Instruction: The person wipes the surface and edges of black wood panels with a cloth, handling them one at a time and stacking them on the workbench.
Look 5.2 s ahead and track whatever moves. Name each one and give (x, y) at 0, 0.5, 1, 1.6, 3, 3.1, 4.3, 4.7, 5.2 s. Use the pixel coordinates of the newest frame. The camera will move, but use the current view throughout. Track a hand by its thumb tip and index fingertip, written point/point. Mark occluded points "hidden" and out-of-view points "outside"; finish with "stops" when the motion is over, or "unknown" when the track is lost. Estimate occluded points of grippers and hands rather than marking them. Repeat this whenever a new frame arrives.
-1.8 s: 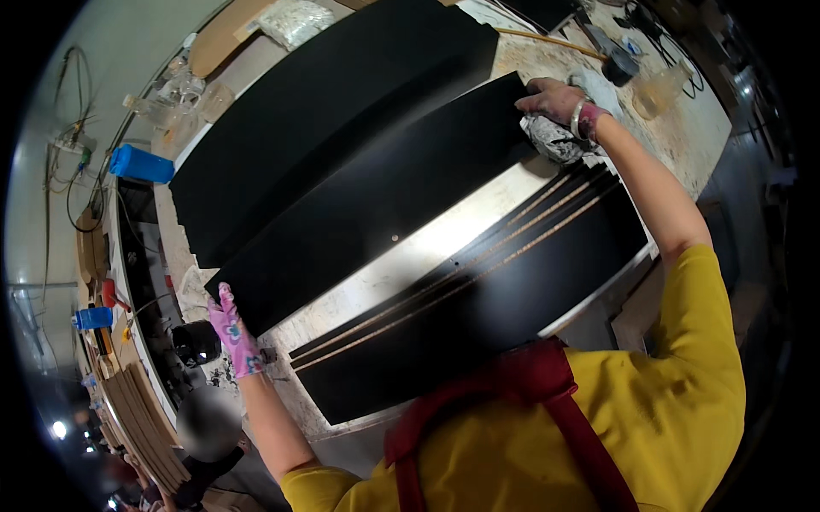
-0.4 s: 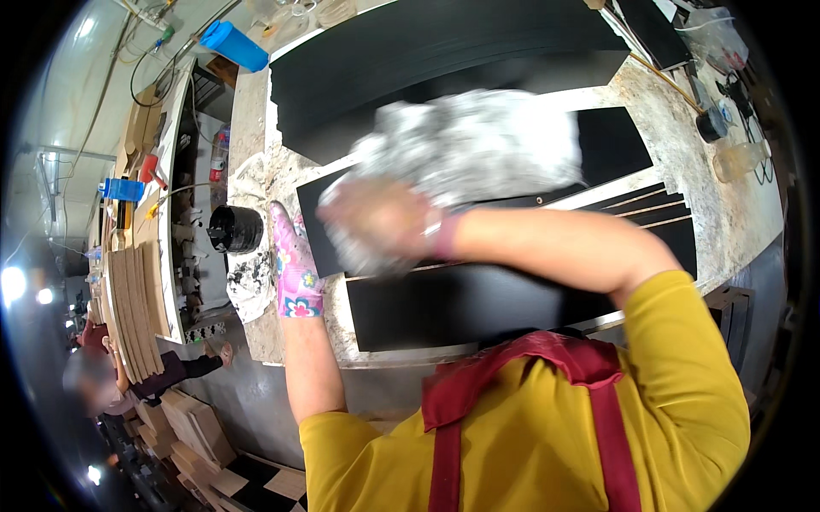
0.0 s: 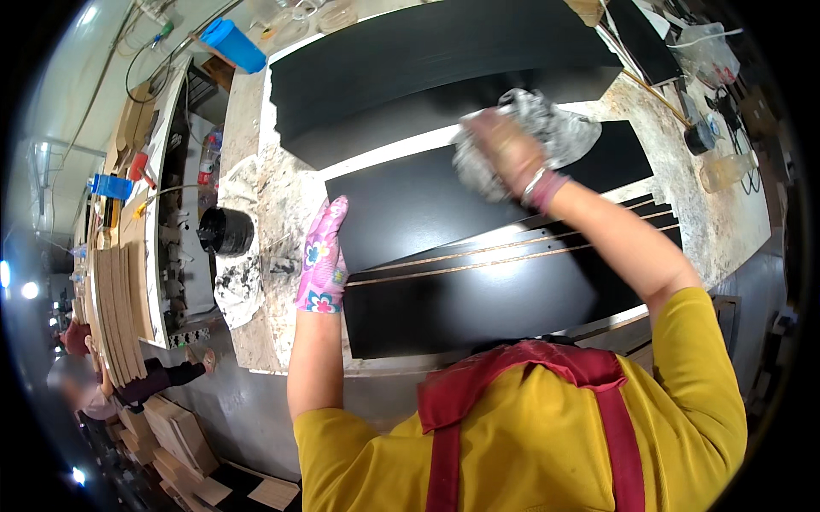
stained white cloth: (532, 138) (593, 121) (582, 111) (549, 157) (713, 216) (716, 231) (697, 265) (670, 285) (618, 317)
long black grooved wood panel: (474, 195) (483, 190) (474, 181) (443, 221) (510, 239) (511, 245) (510, 261) stops
left hand: (339, 197)/(348, 187) (356, 198)/(350, 178) (343, 211)/(307, 187) (354, 313)/(359, 293) (331, 350)/(290, 313) (331, 352)/(295, 317) (473, 246)/(467, 227) (490, 248)/(477, 223) (265, 263)/(265, 247)
right hand: (479, 139)/(464, 122) (559, 111)/(548, 95) (545, 79)/(538, 58) (467, 191)/(444, 161) (707, 189)/(700, 179) (710, 202)/(702, 194) (689, 226)/(690, 213) (718, 281)/(718, 273) (631, 279)/(632, 270)

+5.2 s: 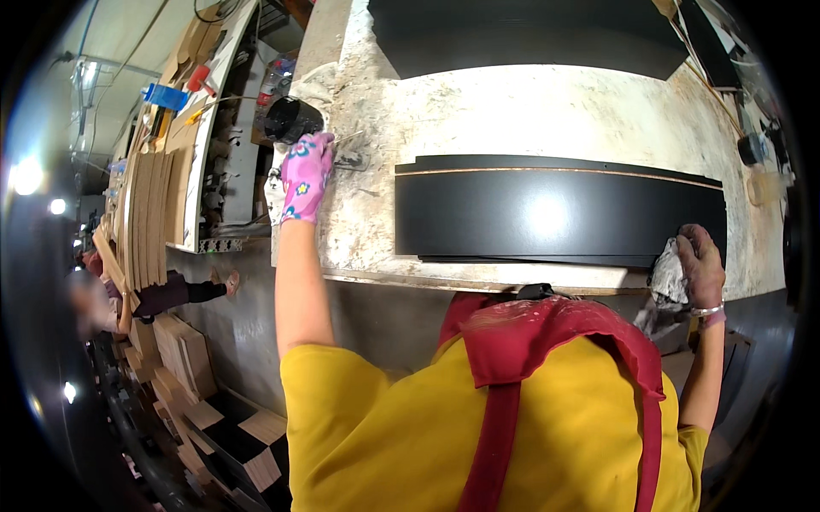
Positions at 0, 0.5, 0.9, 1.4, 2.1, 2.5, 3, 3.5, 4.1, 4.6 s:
stained white cloth: (666, 282) (666, 282) (665, 278) (664, 280) (662, 281) (662, 288) (663, 285) (692, 272) (501, 154) (428, 128)
long black grooved wood panel: (564, 211) (564, 221) (564, 221) (566, 214) (604, 216) (621, 202) (630, 206) (594, 214) (558, 218) (556, 195)
small dark sanding block: (343, 160) (375, 146) (378, 277) (423, 165) (666, 181) (736, 200) (707, 150) (398, 109) stops
left hand: (332, 154)/(335, 139) (387, 171)/(372, 150) (384, 286)/(377, 247) (395, 180)/(416, 149) (633, 168)/(647, 155) (728, 199)/(731, 195) (699, 147)/(700, 142) (402, 116)/(391, 96) (608, 264)/(620, 224) (610, 257)/(627, 224)
right hand: (682, 244)/(684, 238) (683, 242)/(683, 239) (681, 239)/(686, 240) (677, 239)/(683, 238) (667, 242)/(672, 239) (664, 243)/(664, 238) (664, 244)/(664, 240) (702, 236)/(699, 218) (434, 192)/(416, 181) (392, 147)/(387, 141)

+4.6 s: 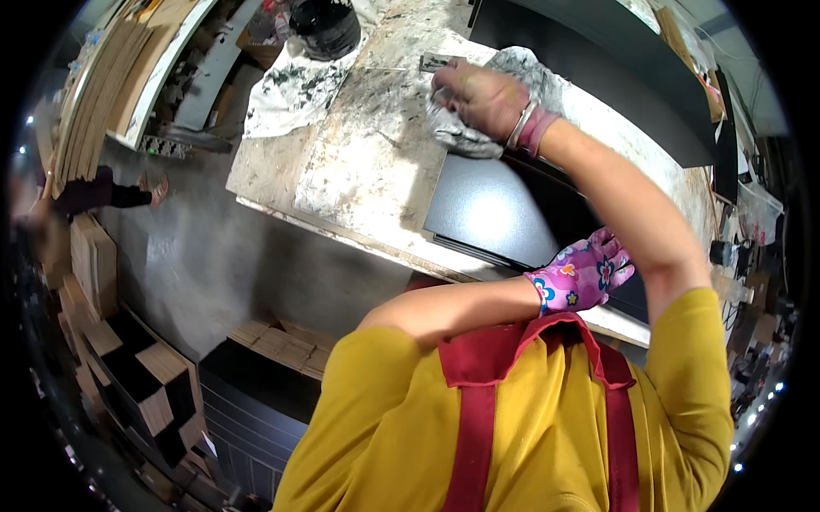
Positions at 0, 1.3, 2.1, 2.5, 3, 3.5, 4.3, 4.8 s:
stained white cloth: (493, 102) (726, 233) (683, 329) (666, 332) (692, 321) (648, 221) (634, 235) (625, 243)
long black grooved wood panel: (564, 218) (591, 227) (601, 252) (618, 257) (555, 285) stops
left hand: (605, 293)/(628, 270) (617, 257)/(635, 217) (493, 115)/(530, 107) (403, 143)/(389, 134) (502, 171)/(498, 132) (606, 427)/(617, 408) (598, 444)/(606, 422) (595, 445)/(601, 421)
right hand: (444, 104)/(439, 94) (769, 259)/(779, 244) (705, 303)/(700, 305) (673, 300)/(673, 305) (701, 278)/(702, 280) (634, 239)/(634, 227) (623, 210)/(622, 191) (624, 229)/(625, 211)

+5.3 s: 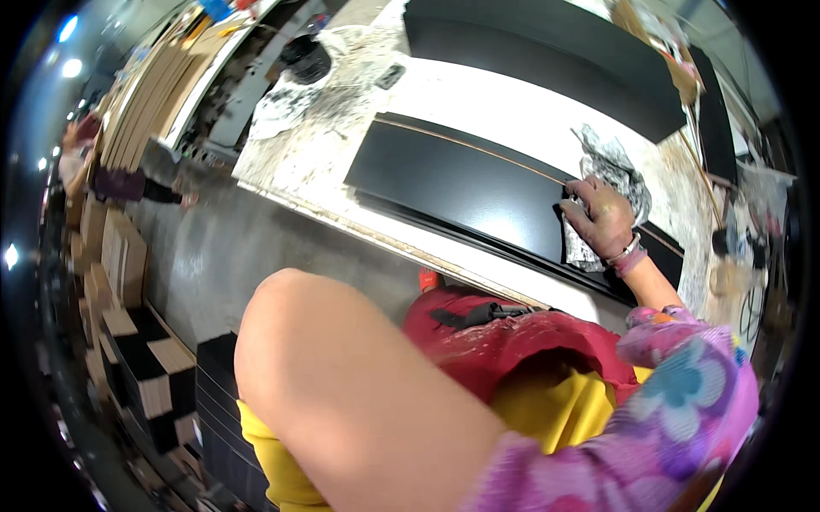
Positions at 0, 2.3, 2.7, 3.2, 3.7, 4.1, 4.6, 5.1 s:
stained white cloth: (602, 192) (698, 207) (693, 310) (619, 240) (497, 169) (652, 257) (661, 310) (662, 321)
long black grooved wood panel: hidden (525, 207) (572, 221) (525, 195) (505, 191) (552, 202) (578, 225) (560, 200)
left hand: (519, 384)/(527, 350) (352, 111)/(347, 114) (362, 102)/(357, 98) (364, 103)/(369, 99) (343, 74)/(354, 72) (412, 134)/(422, 105) (403, 128)/(420, 103) (510, 155)/(513, 132)
right hand: (565, 207)/(570, 193) (611, 182)/(612, 177) (717, 282)/(723, 278) (567, 231)/(575, 185) (397, 135)/(389, 118) (638, 243)/(650, 224) (667, 298)/(670, 290) (681, 288)/(683, 295)

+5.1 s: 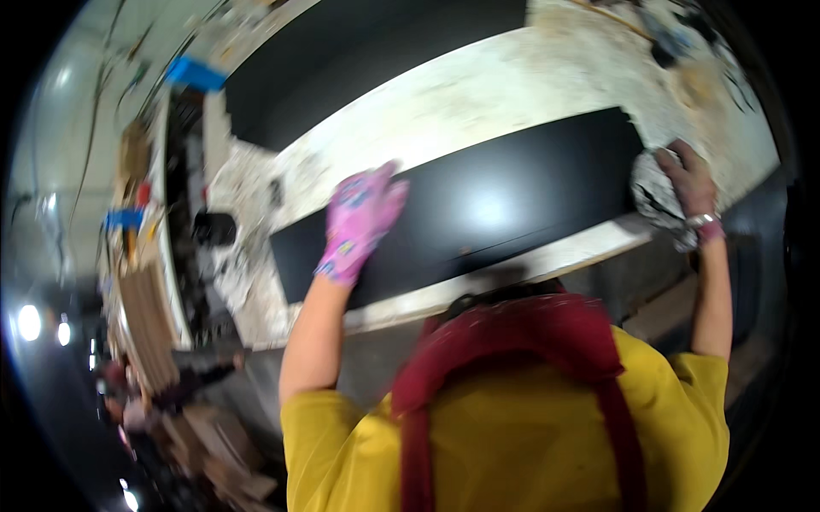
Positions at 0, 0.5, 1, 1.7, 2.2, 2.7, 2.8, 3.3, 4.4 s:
stained white cloth: (660, 195) (660, 189) (644, 192) (667, 190) (685, 181) (673, 135) (646, 101) (355, 230) (529, 132)
long black grooved wood panel: (461, 205) (462, 170) (474, 157) (522, 160) (511, 200) (462, 225) (449, 225) (434, 235) (444, 240)
left hand: (397, 195)/(385, 170) (364, 172)/(345, 173) (358, 162)/(352, 172) (380, 226)/(364, 209) (470, 284)/(478, 246) (481, 263)/(495, 223) (481, 264)/(496, 226) (481, 274)/(496, 246) (481, 270)/(508, 243)
right hand: (654, 151)/(663, 150) (657, 159)/(662, 140) (646, 150)/(644, 149) (679, 149)/(672, 150) (698, 127)/(695, 124) (662, 95)/(658, 77) (643, 78)/(635, 56) (318, 256)/(299, 241) (531, 142)/(508, 116)

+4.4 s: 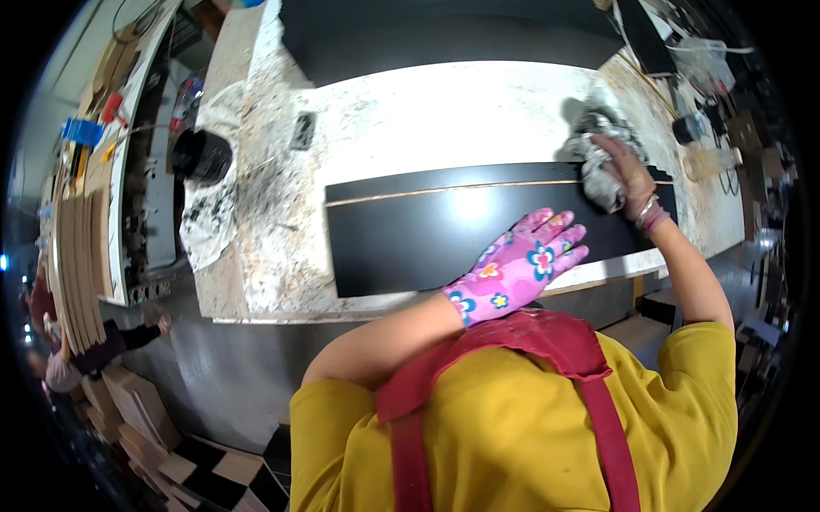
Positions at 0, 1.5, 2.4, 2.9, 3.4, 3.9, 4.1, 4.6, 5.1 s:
stained white cloth: (605, 160) (664, 118) (677, 205) (653, 207) (540, 222) (628, 190) (675, 240) (668, 237) (697, 246)
long black grooved wood panel: (493, 230) (536, 234) hidden hidden hidden hidden hidden hidden hidden
long black wood panel: hidden (529, 40) (506, 185) (501, 206) (505, 213) (491, 211) (522, 203) (568, 191) (614, 184)
left hand: (553, 267)/(584, 248) (277, 61)/(253, 67) (311, 185)/(290, 180) (326, 186)/(303, 165) (361, 173)/(363, 148) (358, 170)/(359, 139) (332, 175)/(330, 149) (292, 163)/(293, 158) (229, 193)/(233, 173)
right hand: (602, 169)/(593, 140) (662, 71)/(669, 69) (666, 203)/(664, 192) (659, 182)/(660, 151) (469, 232)/(444, 198) (632, 152)/(633, 134) (699, 200)/(703, 196) (677, 177)/(667, 165) (712, 210)/(709, 183)

